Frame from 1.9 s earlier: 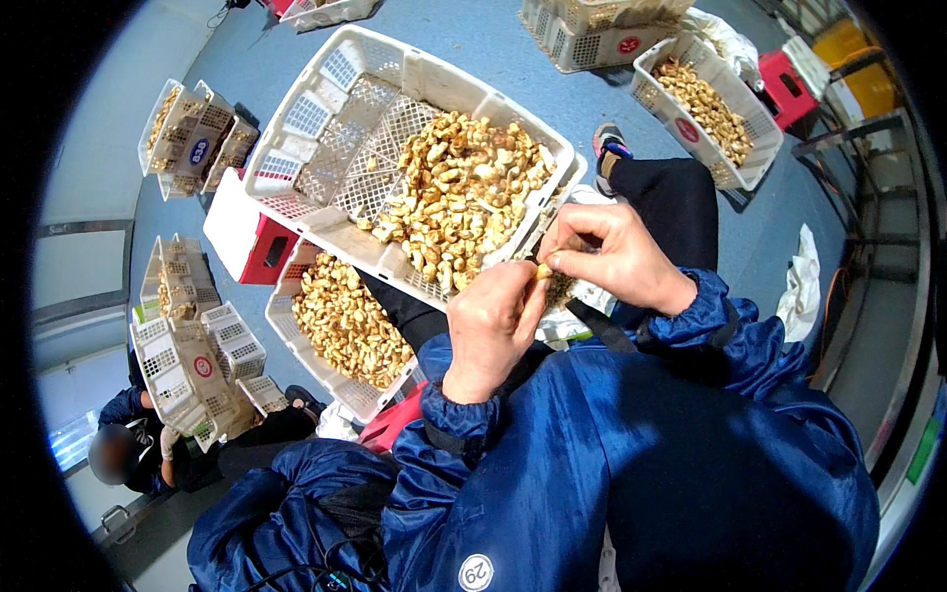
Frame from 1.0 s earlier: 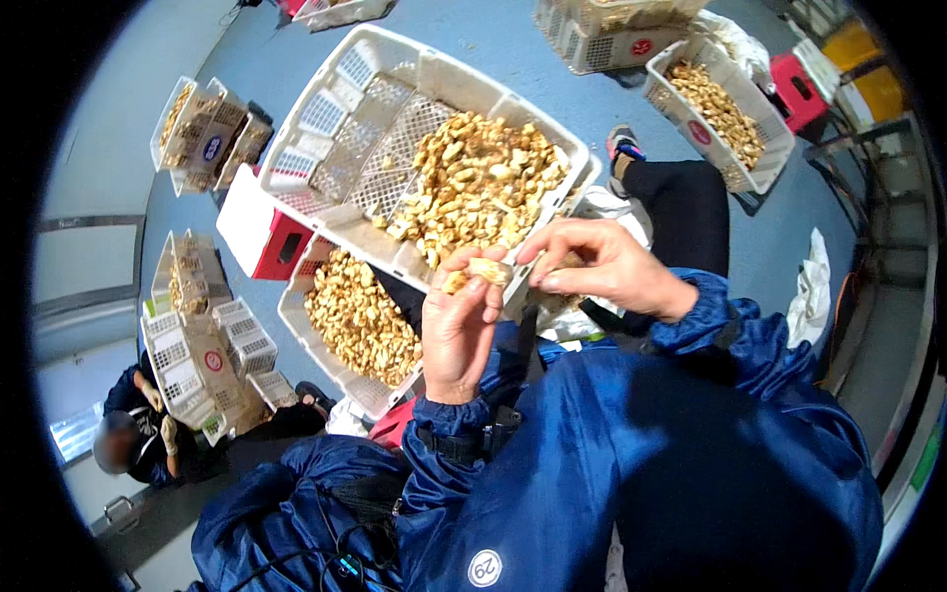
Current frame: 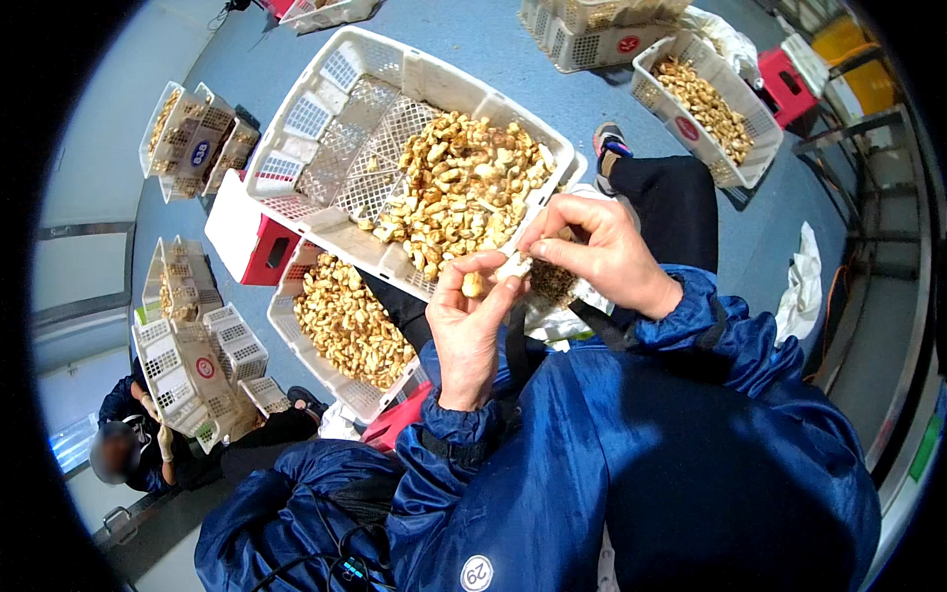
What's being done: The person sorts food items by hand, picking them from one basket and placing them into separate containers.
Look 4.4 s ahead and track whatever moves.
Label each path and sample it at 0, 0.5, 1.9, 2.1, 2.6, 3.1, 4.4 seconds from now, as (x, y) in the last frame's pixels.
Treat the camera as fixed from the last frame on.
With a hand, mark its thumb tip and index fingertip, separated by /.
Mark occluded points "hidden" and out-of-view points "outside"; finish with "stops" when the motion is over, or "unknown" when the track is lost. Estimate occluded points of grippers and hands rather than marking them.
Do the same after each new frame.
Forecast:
small metal paring knife: (530, 252) (542, 247) (544, 267) (545, 257) (544, 256) (543, 267) (555, 247)
pale mushroom piece: (512, 268) (528, 270) (526, 278) (529, 277) (528, 275) (529, 280) hidden
yellowish mushroom piece: (472, 284) (484, 282) (499, 291) (491, 288) (498, 287) (503, 290) (488, 264)
left hand: (513, 278)/(496, 254) (526, 285)/(509, 259) (535, 286)/(527, 265) (532, 290)/(523, 270) (530, 284)/(522, 270) (535, 285)/(525, 273) (486, 282)/(478, 242)
right hand: (541, 252)/(545, 246) (546, 239)/(554, 244) (545, 274)/(553, 269) (555, 259)/(571, 264) (553, 264)/(563, 260) (544, 271)/(564, 272) (556, 259)/(568, 257)

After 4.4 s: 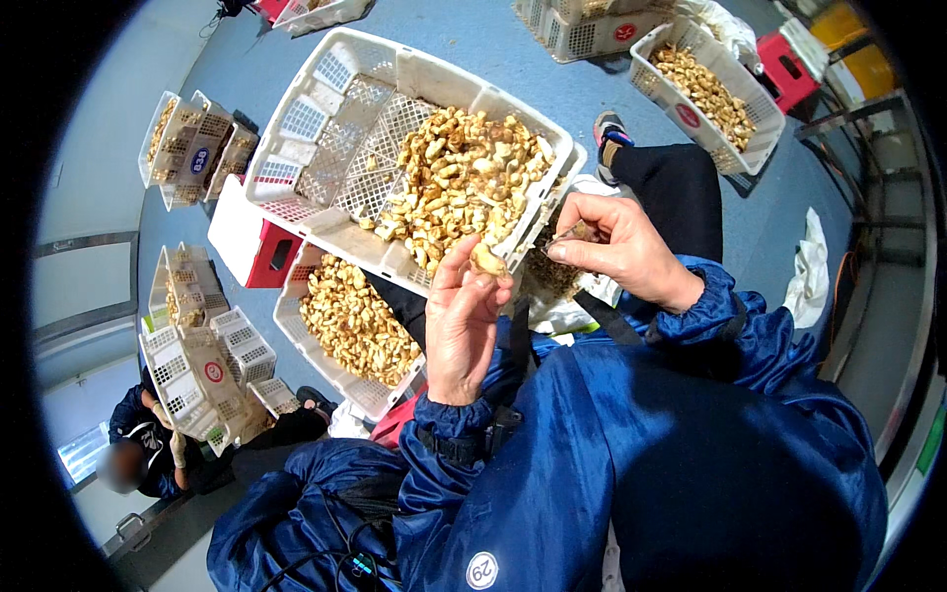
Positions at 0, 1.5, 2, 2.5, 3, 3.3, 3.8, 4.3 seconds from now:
small metal paring knife: (553, 241) (578, 213) (615, 199) (600, 194) (613, 197) (599, 199) (543, 253) (542, 253)
left hand: (485, 278)/(476, 239) (327, 333)/(299, 312) (499, 207)/(490, 180) (480, 206)/(476, 203) (490, 210)/(476, 208) (480, 207)/(487, 206) (520, 274)/(512, 253) (520, 280)/(519, 257)
right hand: (554, 253)/(567, 251) (582, 225)/(589, 221) (612, 207)/(617, 208) (599, 204)/(606, 203) (610, 208)/(616, 207) (595, 214)/(601, 213) (539, 265)/(552, 263) (549, 261)/(549, 256)

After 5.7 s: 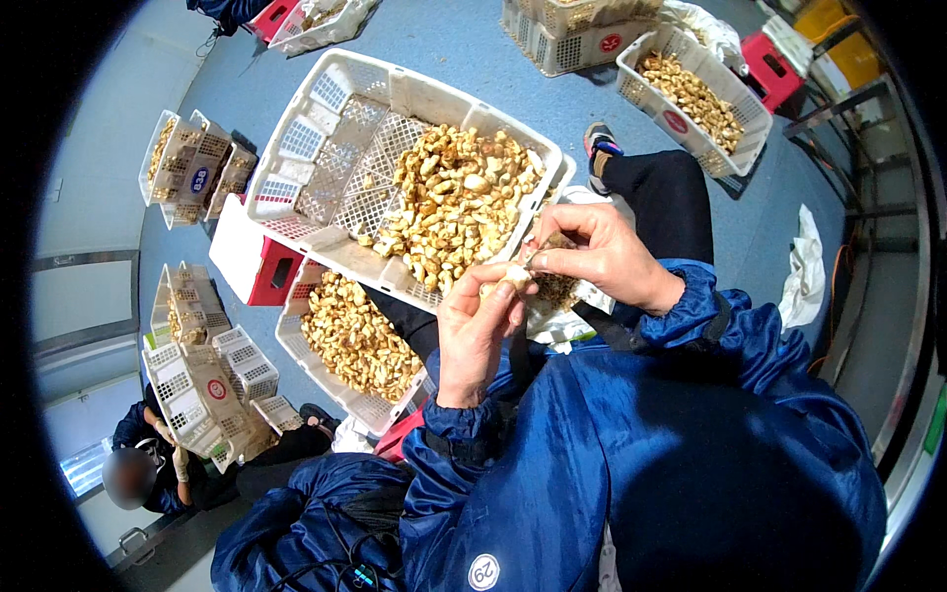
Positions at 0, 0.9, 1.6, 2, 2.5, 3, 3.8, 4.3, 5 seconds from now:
small metal paring knife: (531, 258) hidden (538, 266) (539, 260) (537, 273) (539, 263) (548, 278) (540, 270) (540, 261)
yellowish mushroom piece: (488, 292) (437, 299) (520, 280) (524, 280) (521, 281) (526, 290) (519, 281) (517, 283) (528, 282)
left hand: (507, 281)/(517, 269) (440, 302)/(432, 269) (527, 296)/(517, 263) (525, 299)/(520, 268) (524, 296)/(517, 274) (536, 303)/(525, 283) (527, 294)/(525, 270) (525, 292)/(516, 273) (526, 292)/(516, 279)
right hand: (536, 262)/(541, 259) (586, 257)/(593, 250) (540, 274)/(548, 269) (544, 263)/(546, 263) (539, 278)/(548, 272) (545, 260)/(551, 264) (551, 288)/(562, 282) (542, 274)/(557, 274) (544, 267)/(549, 265)

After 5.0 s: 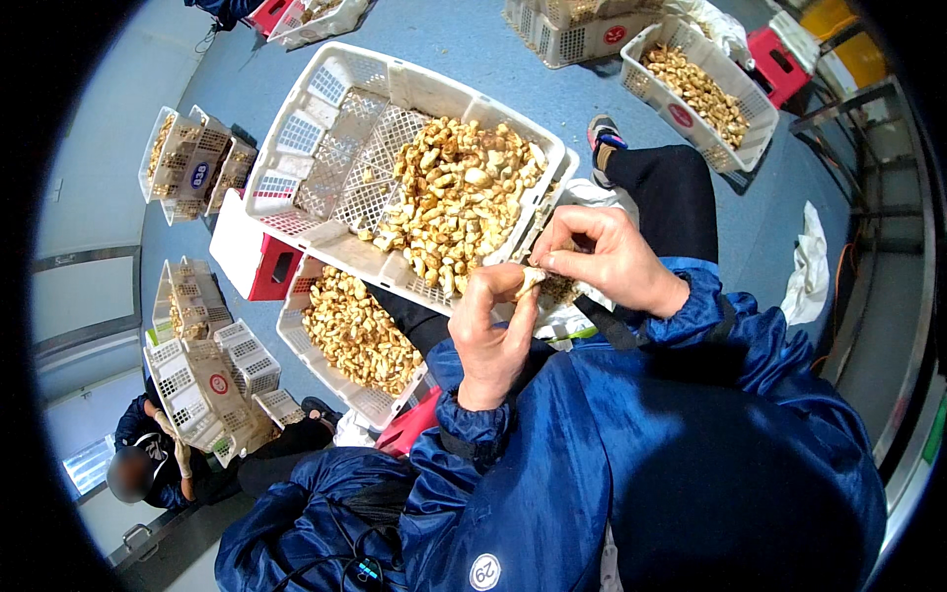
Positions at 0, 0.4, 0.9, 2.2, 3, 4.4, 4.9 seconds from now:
small metal paring knife: (542, 259) (541, 256) (579, 224) (572, 229) (584, 200) (527, 256) (520, 265)
left hand: (528, 289)/(517, 276) (513, 300)/(512, 289) (436, 241)/(431, 216) (335, 307)/(346, 283) (465, 187)/(454, 182) (483, 253)/(505, 230) (473, 255)/(501, 238)
right hand: (546, 265)/(551, 263) (545, 258)/(558, 261) (597, 238)/(605, 233) (573, 237)/(587, 234) (587, 204)/(587, 201) (540, 263)/(554, 261) (534, 263)/(543, 260)

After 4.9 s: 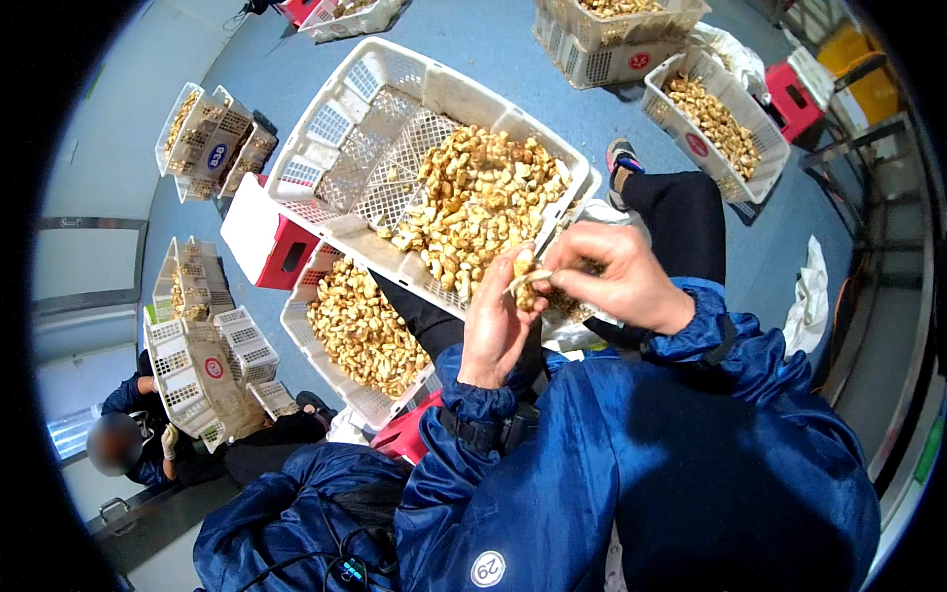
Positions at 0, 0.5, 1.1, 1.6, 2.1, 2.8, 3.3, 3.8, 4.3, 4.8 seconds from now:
small metal paring knife: (550, 271) (530, 256) (561, 284) (567, 258) (566, 273) (565, 275) (565, 266) (565, 266) (551, 278) (556, 287)
yellowish mushroom piece: (524, 266) (510, 277) (538, 274) (518, 270) (540, 277) (538, 284) (548, 286) (384, 336) hidden hidden
left hand: (500, 259)/(527, 246) (501, 291)/(523, 263) (524, 277)/(538, 260) (503, 273)/(523, 271) (529, 286)/(536, 268) (546, 296)/(541, 278) (545, 302)/(538, 295) (372, 336)/(364, 311) (530, 300)/(517, 262) (547, 305)/(536, 256)
right hand: (564, 270)/(573, 268) (534, 263)/(545, 263) (563, 289)/(569, 284) (574, 267)/(578, 258) (572, 280)/(568, 266) (571, 276)/(568, 270) (567, 275)/(568, 273) (571, 274)/(578, 267) (556, 286)/(565, 283) (558, 296)/(551, 289)

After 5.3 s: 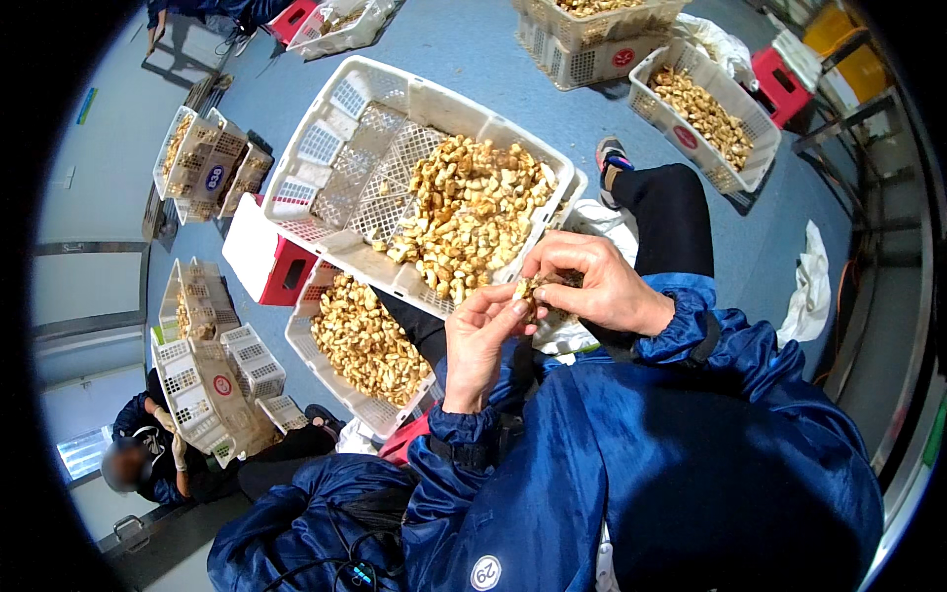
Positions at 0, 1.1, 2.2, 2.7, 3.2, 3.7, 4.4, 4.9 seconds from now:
small metal paring knife: (542, 283) (541, 275) (540, 284) (542, 279) (537, 273) (565, 259) (593, 244) (580, 244)
left hand: (519, 302)/(523, 288) (540, 317)/(527, 297) (521, 302)/(519, 286) (525, 304)/(514, 285) (524, 308)/(520, 292) (405, 308)/(387, 288) (463, 232)/(463, 224) (456, 260)/(458, 237)
right hand: (542, 295)/(558, 291) (544, 281)/(549, 283) (541, 287)/(555, 286) (540, 290)/(565, 290) (541, 278)/(533, 277) (584, 279)/(578, 269) (598, 252)/(597, 246) (584, 251)/(585, 244)

